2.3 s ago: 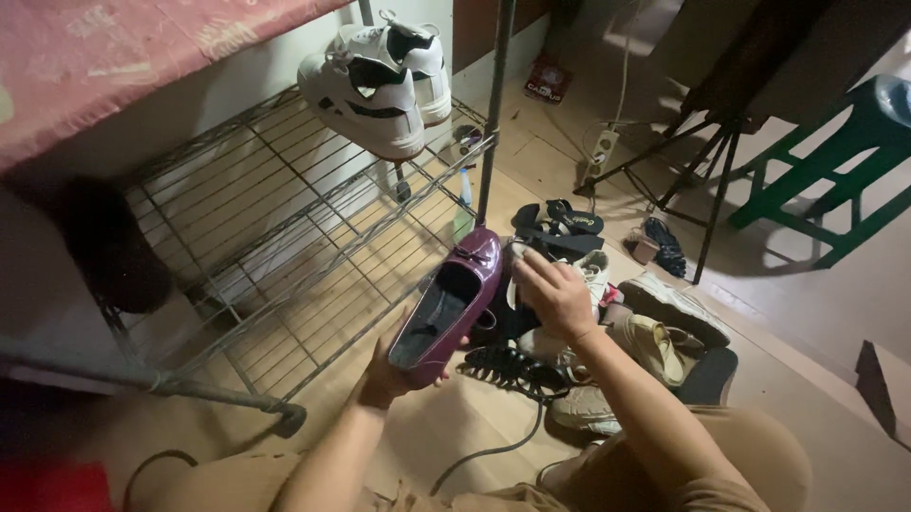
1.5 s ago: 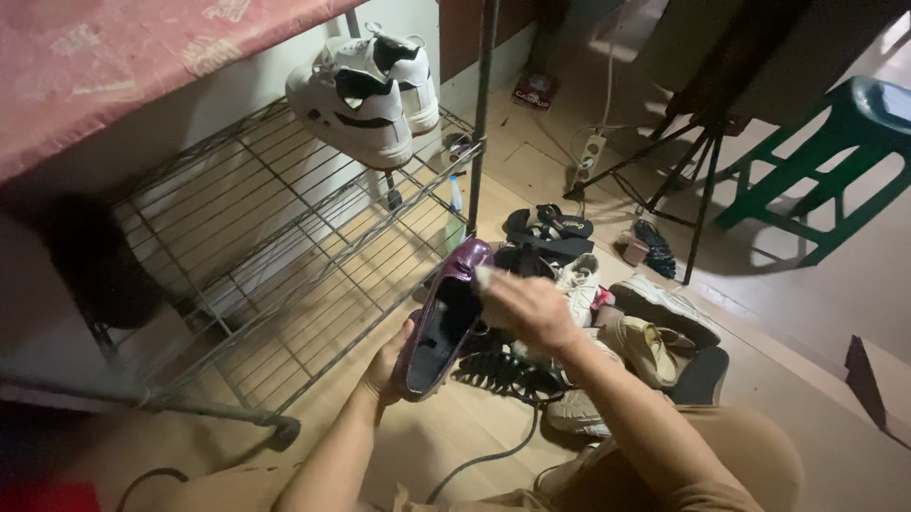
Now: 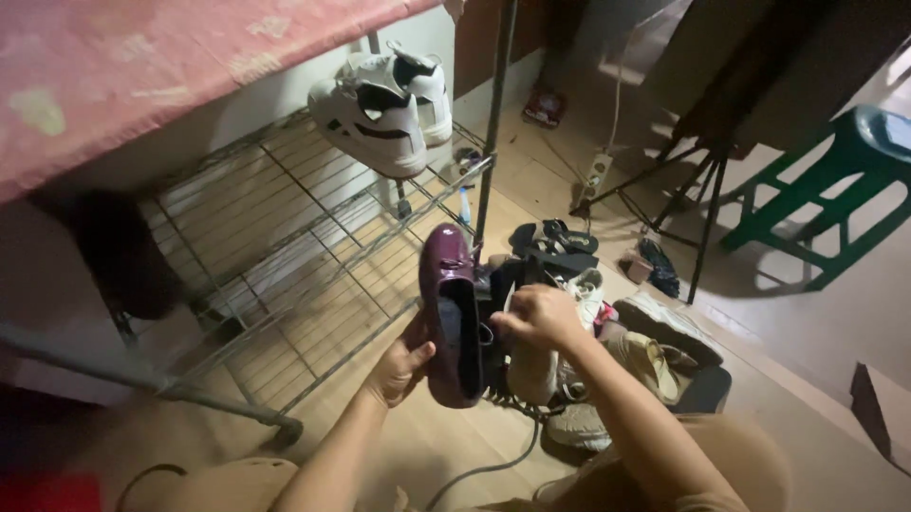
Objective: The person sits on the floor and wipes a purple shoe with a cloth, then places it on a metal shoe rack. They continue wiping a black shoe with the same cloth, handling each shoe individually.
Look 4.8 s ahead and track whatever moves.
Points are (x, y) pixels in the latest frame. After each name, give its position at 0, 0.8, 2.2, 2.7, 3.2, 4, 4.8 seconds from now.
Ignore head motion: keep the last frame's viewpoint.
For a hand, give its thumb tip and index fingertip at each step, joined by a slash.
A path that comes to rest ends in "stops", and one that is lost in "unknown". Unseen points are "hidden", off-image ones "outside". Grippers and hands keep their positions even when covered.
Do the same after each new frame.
purple patent loafer: (451, 314) (378, 286) outside outside outside outside outside
beige wiping cloth: (532, 363) (483, 375) (162, 153) (160, 146) (169, 138) (152, 136) (364, 205)
left hand: (440, 337)/(438, 303) (382, 316)/(368, 285) outside outside outside outside (346, 224)/(295, 132)
right hand: (499, 319)/(521, 318) (454, 350)/(471, 329) outside outside outside outside (385, 153)/(372, 103)

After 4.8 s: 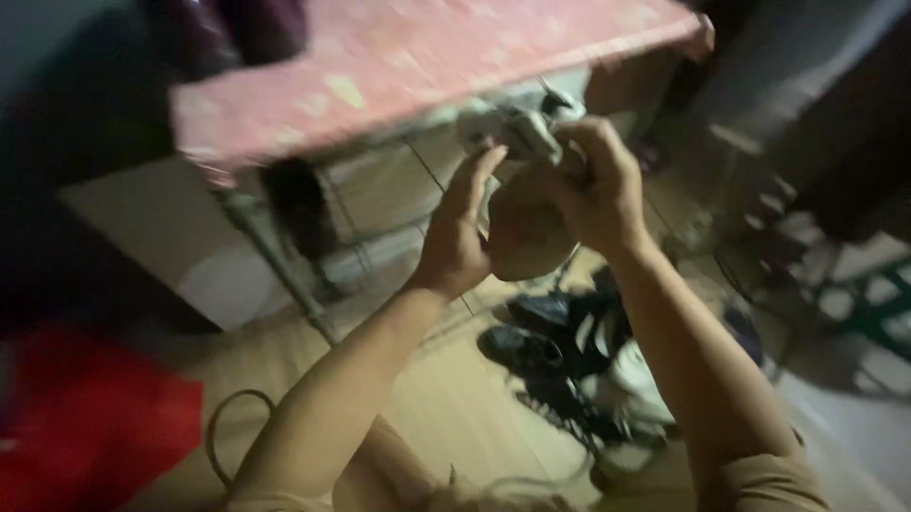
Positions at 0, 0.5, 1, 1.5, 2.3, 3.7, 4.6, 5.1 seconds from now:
beige wiping cloth: (530, 206) (544, 354) (541, 394) (545, 388) (557, 378) (598, 344) (560, 356) (529, 383)
glossy black heeled pump: hidden hidden (607, 328) (607, 328) (607, 328) (556, 349) (522, 310) (555, 310)
left hand: (511, 218)/(503, 144) (513, 340)/(516, 336) (543, 357)/(550, 361) (519, 365)/(511, 353) (478, 333)/(471, 328) (540, 367)/(537, 352) (516, 329)/(501, 343) (535, 351)/(521, 316)
right hand: (552, 171)/(559, 133) (574, 351)/(580, 331) (538, 373)/(554, 349) (543, 379)/(551, 366) (557, 368)/(558, 357) (587, 350)/(593, 353) (561, 338)/(560, 324) (540, 354)/(519, 357)

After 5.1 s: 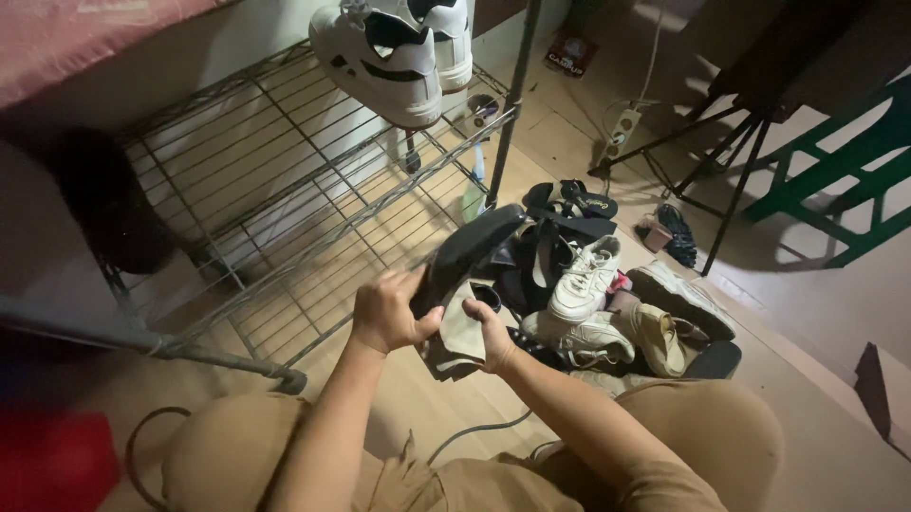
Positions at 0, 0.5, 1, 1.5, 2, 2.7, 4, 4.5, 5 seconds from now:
beige wiping cloth: (455, 336) (461, 329) (461, 327) (449, 325) (453, 327) (456, 311) (461, 287) (473, 305) (461, 320)
glossy black heeled pump: (463, 259) (442, 258) (455, 272) (435, 273) (437, 274) (424, 271) (435, 299) (414, 289) (437, 290)
left hand: (445, 314)/(425, 273) (421, 305)/(402, 269) (423, 320)/(411, 280) (424, 325)/(398, 291) (419, 325)/(398, 285) (417, 319)/(392, 283) (437, 315)/(435, 312) (417, 304)/(418, 295) (451, 322)/(446, 313)
right hand: (463, 303)/(442, 309) (453, 314)/(453, 294) (456, 299)/(457, 274) (437, 303)/(438, 274) (441, 303)/(435, 280) (457, 303)/(446, 281) (445, 330)/(451, 328) (481, 287)/(473, 269) (452, 313)/(453, 282)

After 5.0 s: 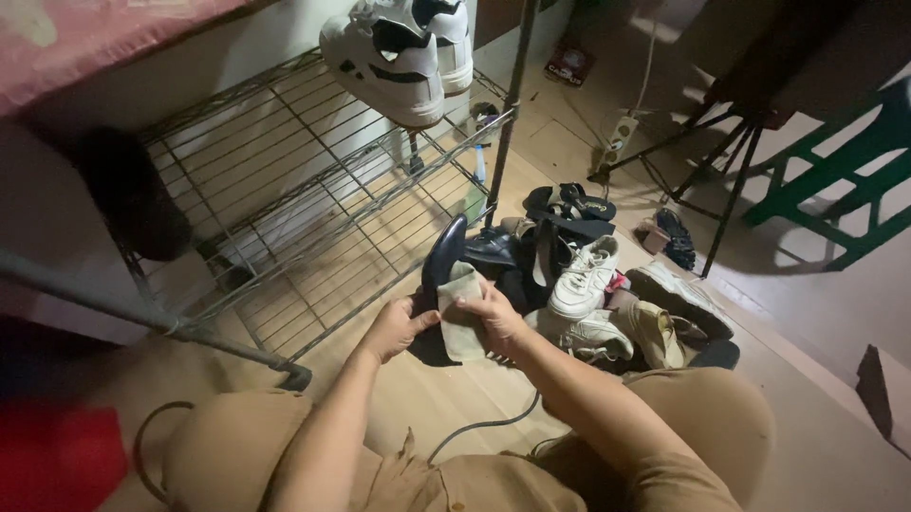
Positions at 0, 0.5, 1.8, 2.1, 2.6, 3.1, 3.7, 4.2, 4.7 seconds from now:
beige wiping cloth: (461, 310) (456, 340) (490, 251) (450, 270) (488, 240) (473, 226) (441, 283) (498, 257) (419, 275)
glossy black heeled pump: (438, 282) (434, 279) (456, 319) (440, 342) (452, 314) (447, 311) (405, 269) stops
left hand: (451, 311)/(447, 305) (435, 311)/(428, 282) (459, 333)/(454, 329) (448, 324)/(447, 313) (451, 323)/(449, 321) (446, 313)/(453, 309) (392, 280)/(411, 283) (378, 276)/(410, 299) (415, 309)/(410, 296)
right hand: (452, 303)/(454, 274) (451, 357)/(438, 333) (495, 266)/(496, 229) (447, 314)/(422, 294) (495, 256)/(481, 238) (487, 268)/(467, 238) (447, 317)/(432, 277) (502, 263)/(502, 229) (428, 328)/(402, 305)

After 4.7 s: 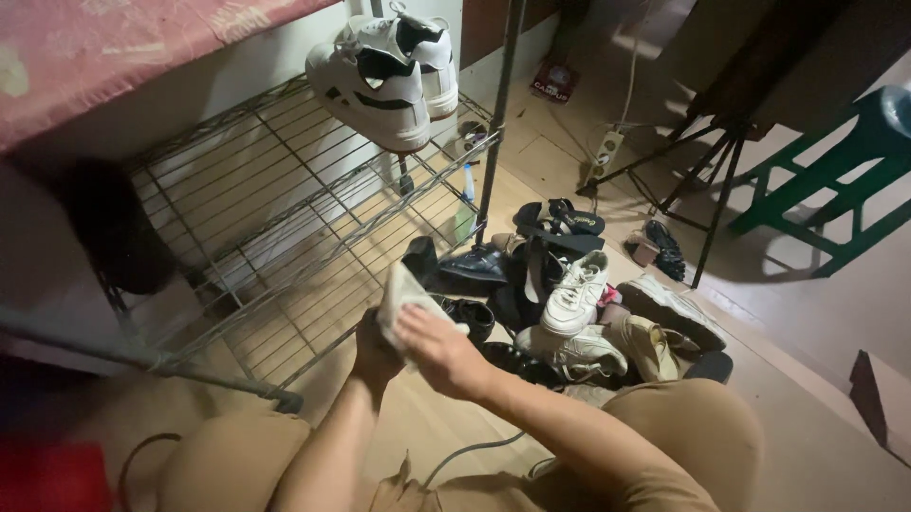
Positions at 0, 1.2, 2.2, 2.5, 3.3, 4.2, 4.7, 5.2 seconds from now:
beige wiping cloth: (407, 302) (450, 264) (489, 260) (455, 270) (511, 273) (473, 232) (424, 291) (443, 330)
glossy black heeled pump: (397, 296) (422, 313) (442, 318) (437, 342) (462, 292) (436, 309) (400, 303) (385, 294)
left hand: (406, 331)/(401, 318) (397, 295)/(422, 317) (447, 347)/(421, 288) (449, 351)/(425, 306) (444, 348)/(448, 304) (462, 350)/(430, 299) (389, 275)/(399, 286) (364, 292)/(373, 293)
right hand: (417, 355)/(390, 333) (467, 287)/(460, 258) (498, 276)/(499, 232) (453, 310)/(437, 282) (511, 271)/(508, 251) (484, 284)/(470, 239) (429, 336)/(410, 319) (457, 335)/(440, 335)

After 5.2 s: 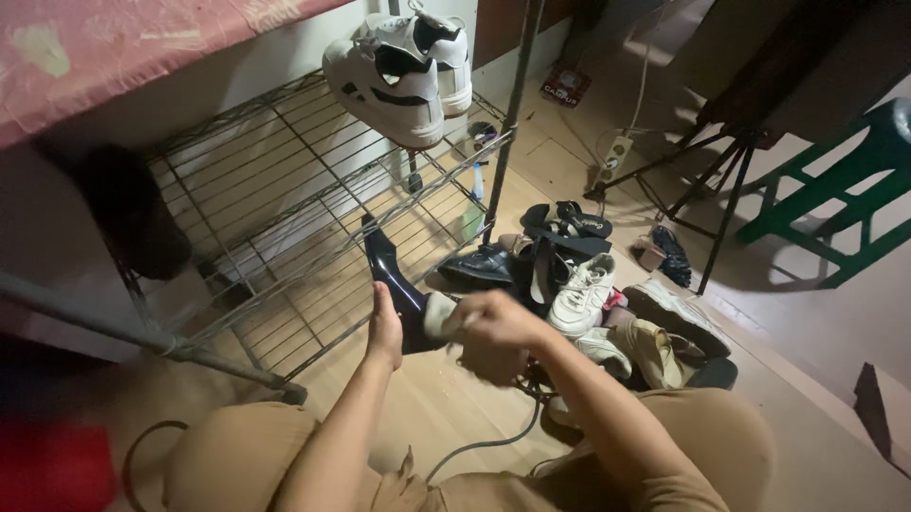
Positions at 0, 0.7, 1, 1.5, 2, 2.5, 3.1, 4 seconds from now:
beige wiping cloth: (453, 324) (435, 303) (441, 316) (448, 303) (478, 315) (505, 294) (463, 322) (489, 278)
glossy black heeled pump: (396, 287) (402, 274) (374, 269) (367, 271) (393, 272) (426, 283) (427, 289) (442, 316)
left hand: (376, 284)/(383, 287) (405, 281)/(407, 288) (361, 283)/(374, 272) (356, 286)/(370, 275) (375, 299)/(387, 282) (393, 290)/(429, 272) (410, 280)/(426, 294) (428, 303)/(447, 312)
right hand: (466, 330)/(450, 328) (432, 341)/(414, 310) (437, 348)/(425, 339) (452, 332)/(451, 297) (459, 350)/(452, 328) (498, 308)/(515, 273) (464, 347)/(454, 308) (490, 303)/(480, 277)

